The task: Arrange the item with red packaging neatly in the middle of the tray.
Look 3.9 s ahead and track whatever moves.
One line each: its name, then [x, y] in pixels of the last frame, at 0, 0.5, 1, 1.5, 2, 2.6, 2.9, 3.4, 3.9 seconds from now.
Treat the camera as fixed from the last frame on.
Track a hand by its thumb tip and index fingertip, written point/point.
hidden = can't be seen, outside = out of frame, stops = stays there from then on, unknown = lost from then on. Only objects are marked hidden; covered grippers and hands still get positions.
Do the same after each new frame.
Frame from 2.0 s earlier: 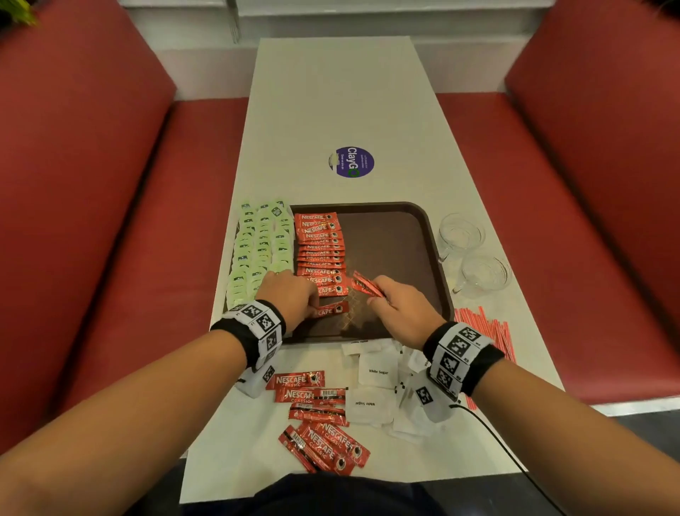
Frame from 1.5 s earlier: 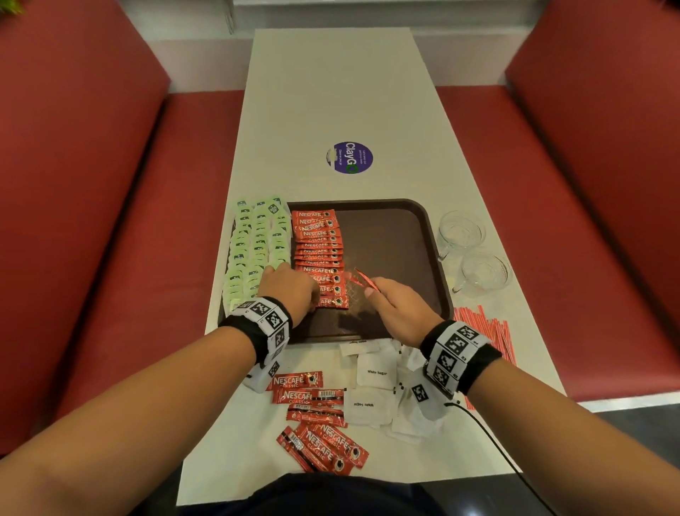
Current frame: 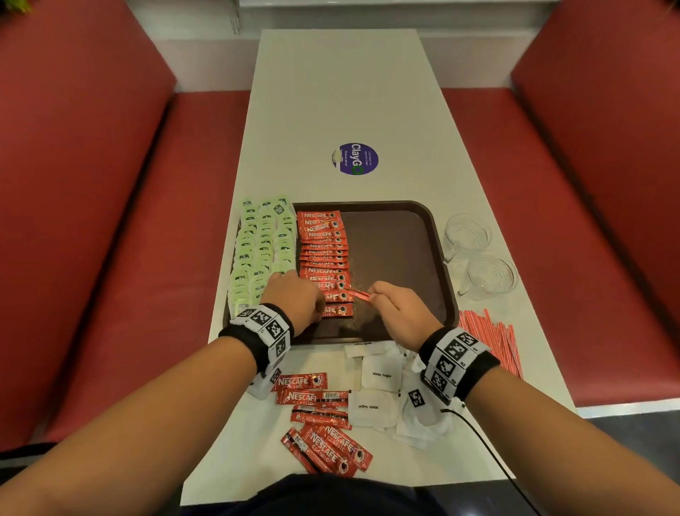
red Nescafe sachet: [359, 295] [354, 299] [341, 306] [341, 318] [337, 310] [337, 319] [338, 314] [330, 314] [330, 314]
left hand: [323, 311]/[320, 307] [347, 284]/[335, 294] [332, 314]/[328, 311] [341, 325]/[336, 317] [327, 308]/[328, 305] [323, 321]/[323, 316] [327, 312]/[325, 307] [295, 376]/[296, 362] [289, 376]/[287, 368]
right hand: [374, 293]/[373, 310] [365, 306]/[359, 309] [355, 308]/[345, 300] [347, 313]/[343, 307] [352, 305]/[352, 307] [359, 316]/[356, 319] [358, 318]/[357, 318] [319, 400]/[327, 376] [319, 381]/[313, 376]

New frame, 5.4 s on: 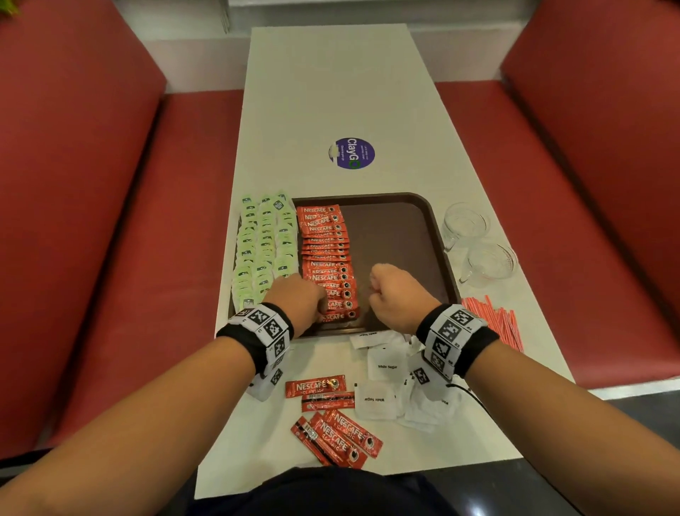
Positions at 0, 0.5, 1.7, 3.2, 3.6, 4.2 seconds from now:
red Nescafe sachet: hidden [367, 284] [341, 315] [325, 328] [325, 328] hidden
red Nescafe sachet: [316, 386] [316, 386] [316, 386] [314, 380] [312, 348] [335, 318]
red Nescafe sachet: [328, 401] [328, 401] [328, 401] [318, 393] [330, 362] [349, 313]
left hand: [322, 312]/[322, 309] [328, 307]/[332, 303] [332, 311]/[328, 308] [307, 379]/[307, 368] [297, 354]/[295, 348] [327, 314]/[326, 310]
right hand: [378, 294]/[378, 294] [373, 293]/[373, 291] [354, 302]/[358, 297] [329, 388]/[332, 383] [346, 341]/[336, 337] [350, 312]/[355, 314]

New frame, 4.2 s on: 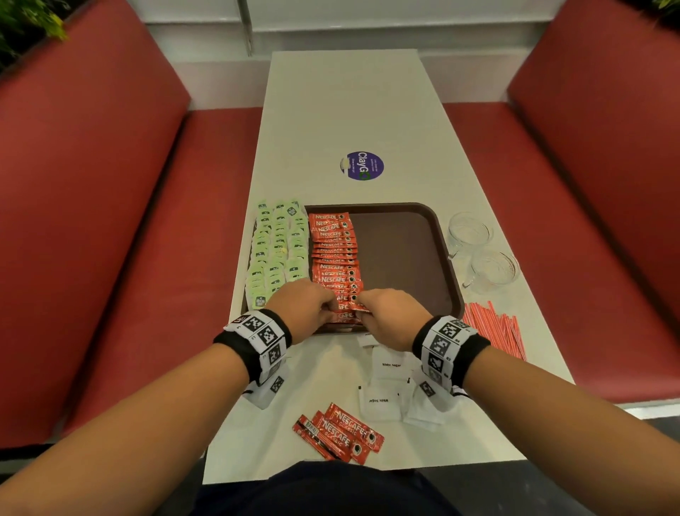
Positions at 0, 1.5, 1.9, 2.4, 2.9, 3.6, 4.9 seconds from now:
red Nescafe sachet: [356, 309] [352, 309] [345, 319] [344, 328] [344, 328] [344, 328] hidden
red Nescafe sachet: [318, 438] [318, 438] [318, 438] [318, 438] [324, 439] [331, 366] [346, 317]
red Nescafe sachet: [355, 427] [355, 427] [355, 427] [357, 428] [353, 420] hidden [370, 301]
left hand: [335, 312]/[335, 308] [346, 304]/[343, 301] [335, 315]/[333, 314] [347, 315]/[336, 315] [315, 448]/[317, 422] [310, 368]/[304, 368] [340, 309]/[332, 305]
right hand: [357, 310]/[362, 313] [358, 302]/[365, 306] [355, 335]/[358, 322] [346, 419]/[362, 398] [346, 429]/[359, 402] [357, 338]/[351, 331] [366, 304]/[375, 311]

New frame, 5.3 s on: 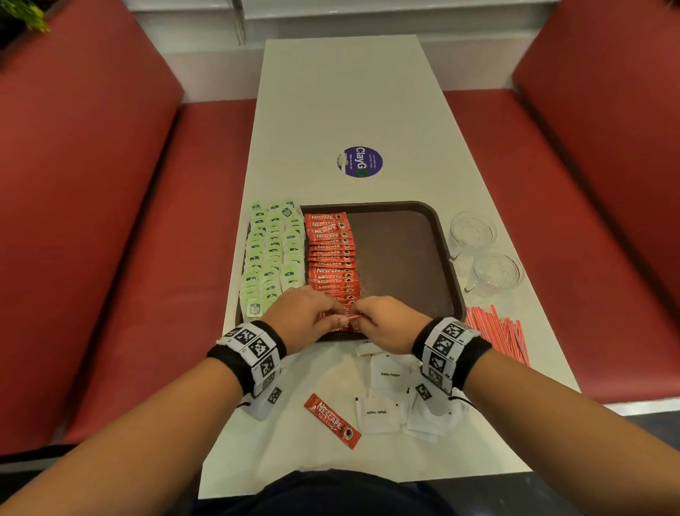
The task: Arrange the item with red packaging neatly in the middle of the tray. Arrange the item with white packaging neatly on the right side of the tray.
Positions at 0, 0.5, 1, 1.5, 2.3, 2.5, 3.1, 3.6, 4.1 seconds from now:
red Nescafe sachet: [351, 318] [336, 329] [340, 331] [340, 331] hidden hidden hidden hidden hidden
red Nescafe sachet: [333, 421] [333, 421] [330, 425] [321, 369] [341, 329] [341, 329] [337, 328] stops
left hand: [350, 318]/[345, 316] [324, 320]/[322, 319] [334, 320]/[324, 315] [325, 362]/[318, 358] [323, 321]/[325, 320] [323, 320]/[319, 318] [375, 341]/[367, 335] [391, 373]/[387, 361] [390, 369]/[381, 361]
right hand: [354, 320]/[357, 325] [351, 328]/[354, 310] [330, 431]/[345, 401] [326, 376]/[334, 370] [380, 329]/[373, 330] [372, 328]/[370, 330] [401, 325]/[400, 332] [403, 390]/[406, 364] [395, 390]/[399, 362]

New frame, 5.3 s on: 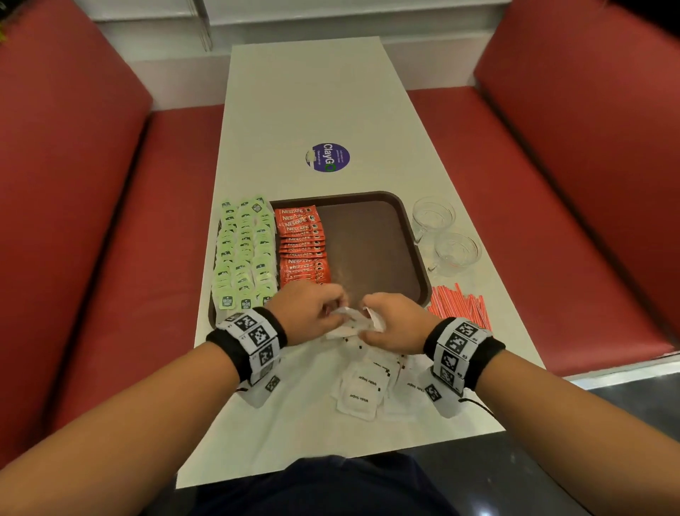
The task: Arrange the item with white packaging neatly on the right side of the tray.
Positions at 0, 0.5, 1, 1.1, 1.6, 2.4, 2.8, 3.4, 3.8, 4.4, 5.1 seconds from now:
white sugar packet: [342, 327] [343, 254] [342, 219] [341, 219] [339, 207] [334, 201] stops
white sugar packet: [373, 319] [368, 259] [367, 248] [366, 247] [377, 245] [357, 231] [333, 220] [340, 214] [333, 213] stops
left hand: [346, 317]/[342, 312] [342, 256]/[341, 252] [335, 222]/[334, 211] [336, 219]/[335, 212] [328, 212]/[330, 210] [350, 215]/[349, 214] [327, 207]/[324, 203] [348, 213]/[344, 209] [358, 343]/[346, 326] [361, 306]/[368, 308] [361, 267]/[358, 270]
right hand: [359, 333]/[364, 321] [355, 254]/[354, 251] [369, 235]/[375, 238] [368, 233]/[372, 236] [377, 232]/[375, 232] [365, 233]/[367, 218] [376, 289]/[379, 281] [396, 326]/[400, 310] [408, 347]/[403, 315] [409, 333]/[403, 326] [367, 297]/[370, 278]

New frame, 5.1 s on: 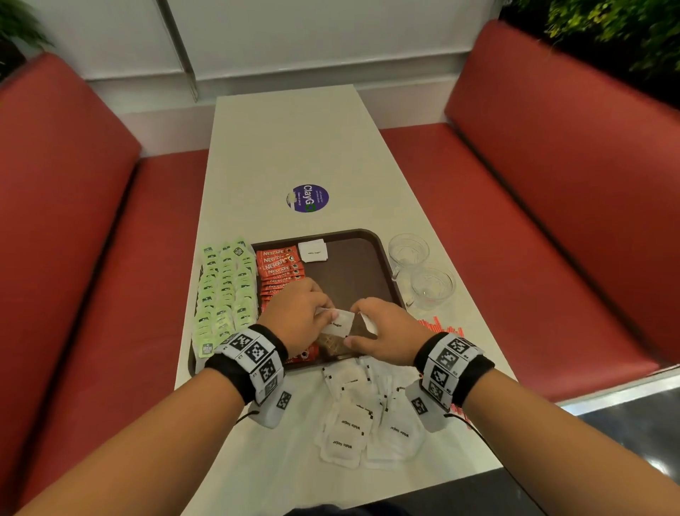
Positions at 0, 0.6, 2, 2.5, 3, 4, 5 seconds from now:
white sugar packet: [338, 323] [335, 303] hidden [316, 256] stops
white sugar packet: [368, 321] [362, 296] [349, 275] [318, 256] [319, 261] stops
white sugar packet: hidden hidden hidden hidden hidden [370, 389] [340, 313]
white sugar packet: hidden hidden hidden hidden hidden [393, 381] [365, 317]
left hand: [337, 309]/[336, 312] [329, 306]/[330, 289] [349, 246]/[340, 257] [312, 259]/[306, 249] [313, 265]/[295, 251] [368, 403]/[363, 393] [341, 313]/[332, 313]
right hand: [345, 338]/[348, 318] [347, 299]/[346, 297] [353, 275]/[352, 275] [358, 298]/[358, 289] [380, 359]/[383, 346] [394, 382]/[390, 364] [343, 330]/[349, 312]

